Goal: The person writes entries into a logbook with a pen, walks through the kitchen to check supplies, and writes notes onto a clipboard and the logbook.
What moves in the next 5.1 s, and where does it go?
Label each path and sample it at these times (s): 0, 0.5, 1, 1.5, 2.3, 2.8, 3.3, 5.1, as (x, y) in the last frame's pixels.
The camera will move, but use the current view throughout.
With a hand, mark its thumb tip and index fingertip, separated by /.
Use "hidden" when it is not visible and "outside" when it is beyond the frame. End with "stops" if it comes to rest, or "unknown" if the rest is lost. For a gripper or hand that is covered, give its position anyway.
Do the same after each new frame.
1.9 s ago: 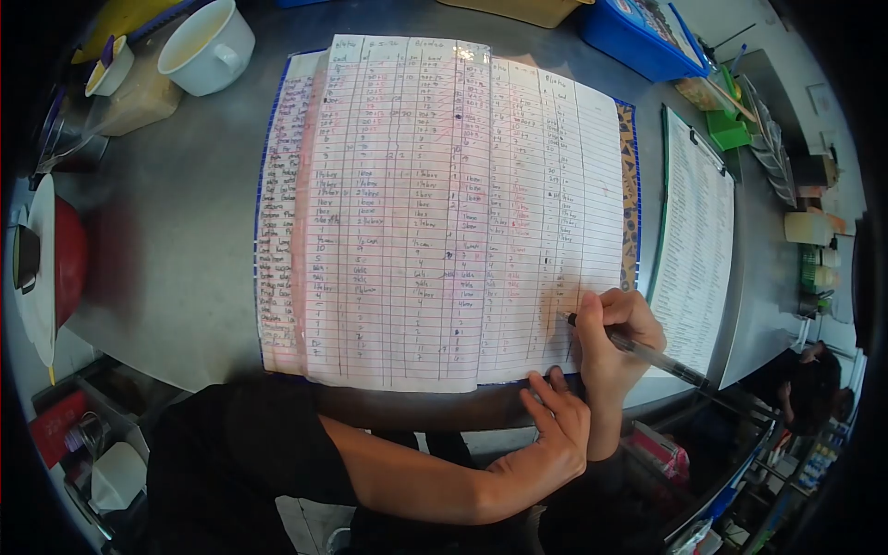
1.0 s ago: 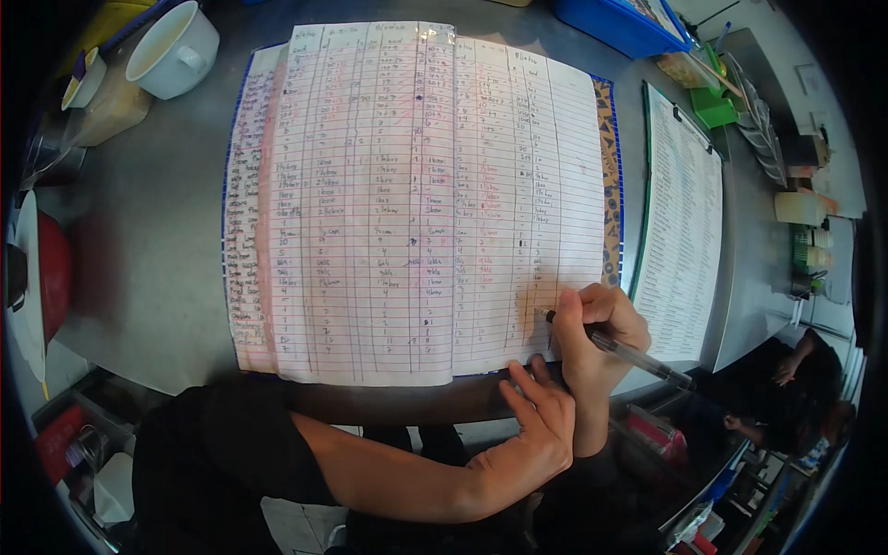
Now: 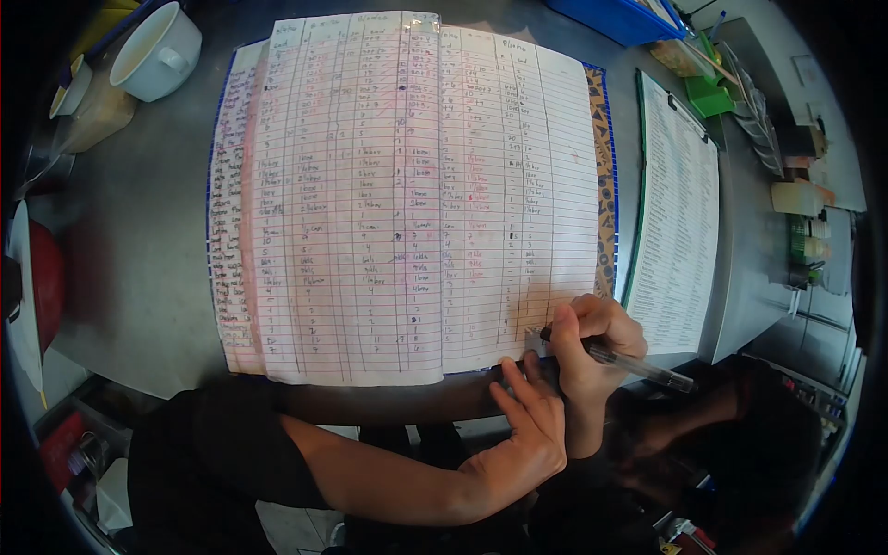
black pen: (619, 361) (612, 368) (628, 354) (646, 426) hidden hidden hidden (807, 443)
left hand: (518, 402)/(524, 373) (528, 408)/(522, 381) (528, 409)/(528, 379) (521, 430)/(517, 389) (512, 421)/(501, 380) (337, 529)/(333, 516) (343, 507)/(336, 495) (724, 347)/(721, 341)
right hand: (555, 306)/(573, 339) (552, 310)/(573, 342) (569, 306)/(583, 339) (647, 373)/(620, 391) (378, 495)/(379, 483) (334, 520)/(329, 509) (356, 541)/(346, 530) (810, 441)/(812, 441)

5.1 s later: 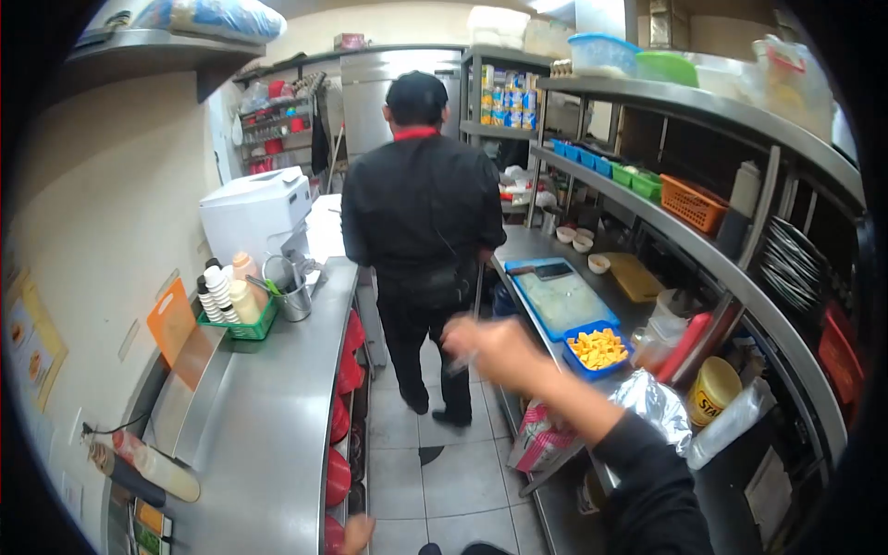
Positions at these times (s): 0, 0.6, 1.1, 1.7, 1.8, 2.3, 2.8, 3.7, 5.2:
black pen: (461, 361) (539, 150) (504, 129) (485, 118) (482, 116) (480, 121) (455, 132) hidden hidden
left hand: (373, 518)/(367, 525) (396, 405)/(391, 414) unknown
right hand: (456, 343)/(455, 336) (530, 135)/(523, 126) unknown

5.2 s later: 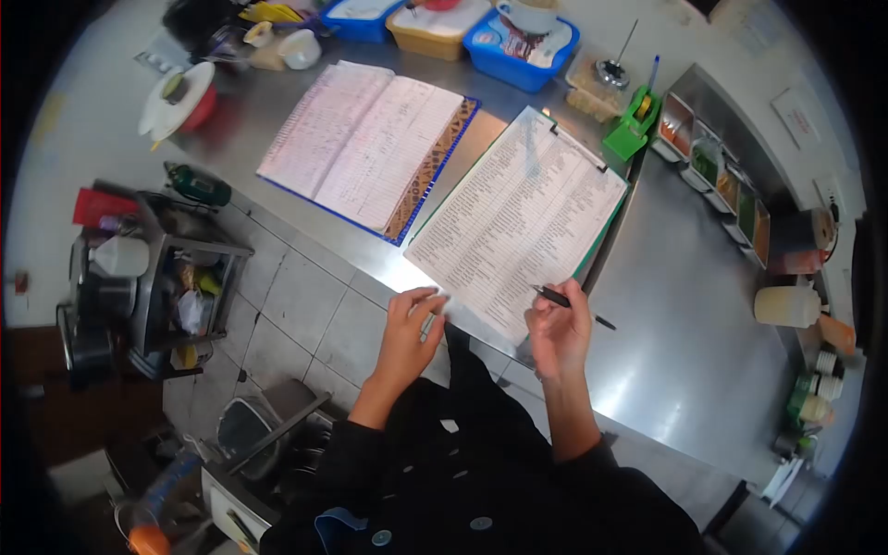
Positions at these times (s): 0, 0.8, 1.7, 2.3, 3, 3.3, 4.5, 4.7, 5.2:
black pen: (572, 305) (408, 211) (358, 219) (365, 197) (366, 198) (367, 199) (367, 215) stops
left hand: (441, 322)/(444, 302) (336, 221)/(349, 211) (336, 228)/(345, 215) (335, 227)/(346, 217) (313, 215)/(326, 202) (312, 215)/(327, 201) (323, 224)/(340, 201) stops
right hand: (583, 284)/(563, 289) (409, 190)/(410, 206) (361, 198)/(358, 207) (365, 180)/(363, 192) (372, 177)/(375, 193) (373, 177)/(374, 192) (365, 193)/(361, 205) stops

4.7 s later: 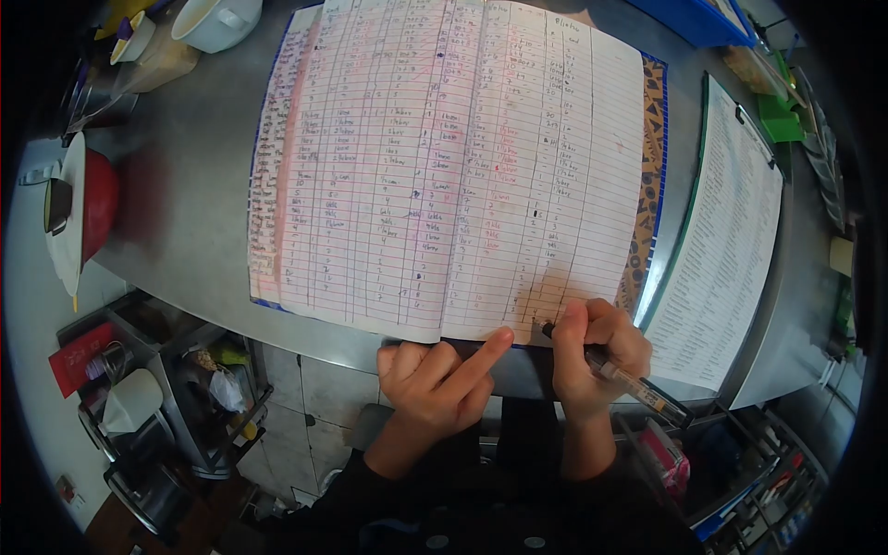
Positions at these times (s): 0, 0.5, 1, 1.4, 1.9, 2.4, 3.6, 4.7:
black pen: (616, 375) (620, 366) (619, 363) (619, 366) (635, 354) (708, 427) (755, 230) (765, 235)
open blue-edged logbook: (454, 169) (454, 169) (454, 169) (454, 169) (454, 169) (454, 169) (370, 181) (371, 163)
green clipboard with printed list: (715, 241) (715, 241) (715, 241) (715, 241) (715, 241) (715, 241) (687, 218) (690, 217)
left hand: (472, 365)/(507, 329) (472, 365)/(506, 327) (471, 364)/(507, 327) (467, 363)/(504, 330) (468, 360)/(506, 338) (470, 390)/(474, 366) (370, 303)/(340, 251) (472, 372)/(428, 292)
right hand: (564, 304)/(578, 340) (571, 296)/(581, 328) (572, 296)/(582, 331) (567, 294)/(578, 329) (599, 291)/(594, 318) (711, 406)/(674, 403) (744, 216)/(776, 195) (754, 226)/(777, 210)

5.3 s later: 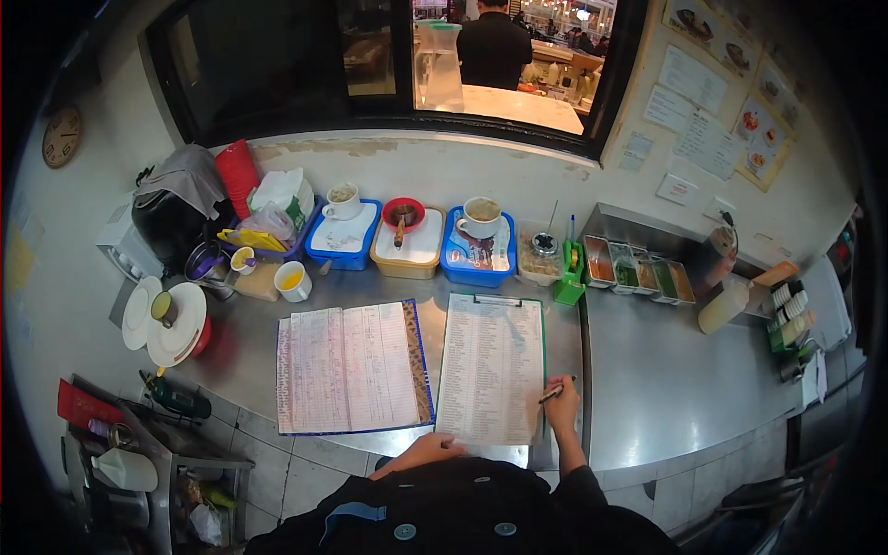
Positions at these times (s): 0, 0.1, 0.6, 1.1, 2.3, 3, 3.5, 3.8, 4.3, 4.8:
black pen: (556, 391) (558, 386) (561, 376) (538, 373) (498, 386) stops
left hand: (464, 450)/(450, 452) (461, 449)/(448, 450) (457, 444)/(452, 430) (410, 447)/(391, 412) (413, 445)/(389, 416) (426, 461)/(388, 418) stops
right hand: (550, 389)/(553, 383) (552, 383)/(554, 379) (560, 370)/(561, 367) (525, 357)/(522, 350) (489, 373)/(485, 367) stops

